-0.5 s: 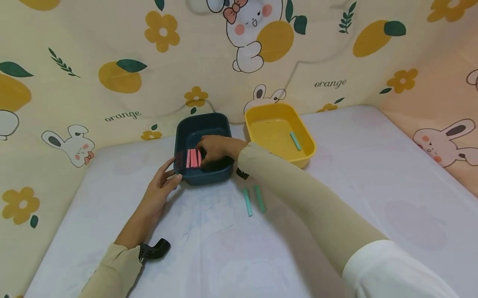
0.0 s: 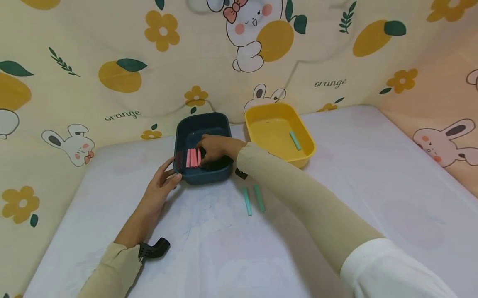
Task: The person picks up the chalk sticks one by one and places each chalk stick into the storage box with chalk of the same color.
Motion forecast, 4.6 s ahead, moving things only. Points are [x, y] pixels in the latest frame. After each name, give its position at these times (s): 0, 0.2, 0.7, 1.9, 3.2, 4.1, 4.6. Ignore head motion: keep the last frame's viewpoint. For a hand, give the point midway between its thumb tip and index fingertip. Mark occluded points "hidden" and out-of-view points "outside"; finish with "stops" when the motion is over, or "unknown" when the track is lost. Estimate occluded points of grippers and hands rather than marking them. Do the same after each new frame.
right hand: [202, 157] [202, 156] [202, 157] [248, 152] [303, 141] stops

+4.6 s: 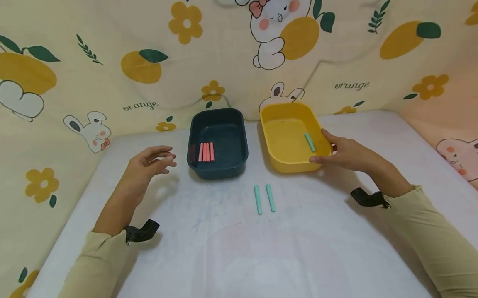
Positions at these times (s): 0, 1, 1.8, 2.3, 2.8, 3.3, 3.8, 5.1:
teal chalk stick: [258, 199] [258, 199] [259, 200] [259, 200] [267, 190] [276, 166] [282, 150] [298, 135]
left hand: [178, 154] [264, 199] [262, 200] [264, 201] [271, 191] [280, 166] [288, 151] [303, 137]

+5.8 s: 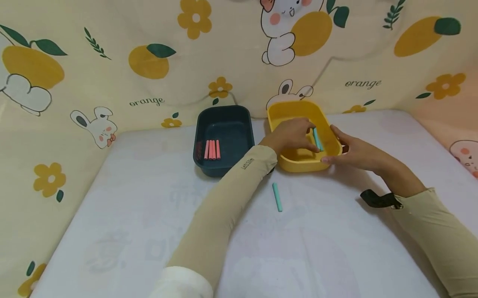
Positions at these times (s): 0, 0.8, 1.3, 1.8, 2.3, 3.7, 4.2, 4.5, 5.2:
left hand: [321, 140] [317, 143] [316, 143] [318, 142] [321, 129] [286, 199] [281, 196] [281, 198] [282, 194]

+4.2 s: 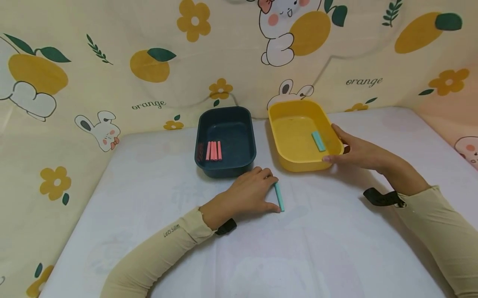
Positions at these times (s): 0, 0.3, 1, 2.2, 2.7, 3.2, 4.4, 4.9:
teal chalk stick: [279, 197] [280, 198] [279, 194] [293, 156] [299, 145] [301, 147] [309, 143] [309, 143]
left hand: [283, 196] [283, 198] [283, 194] [297, 158] [303, 147] [305, 153] [311, 143] [312, 145]

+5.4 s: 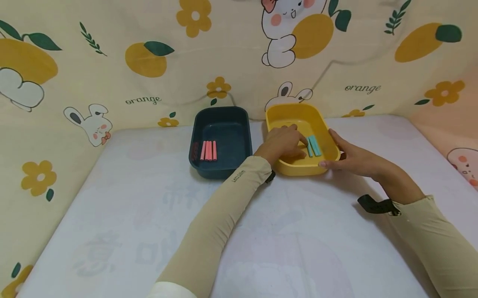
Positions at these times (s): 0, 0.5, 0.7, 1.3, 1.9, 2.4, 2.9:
left hand: [311, 150] [316, 145] [317, 143] [301, 140] [240, 136] [196, 142] [189, 150]

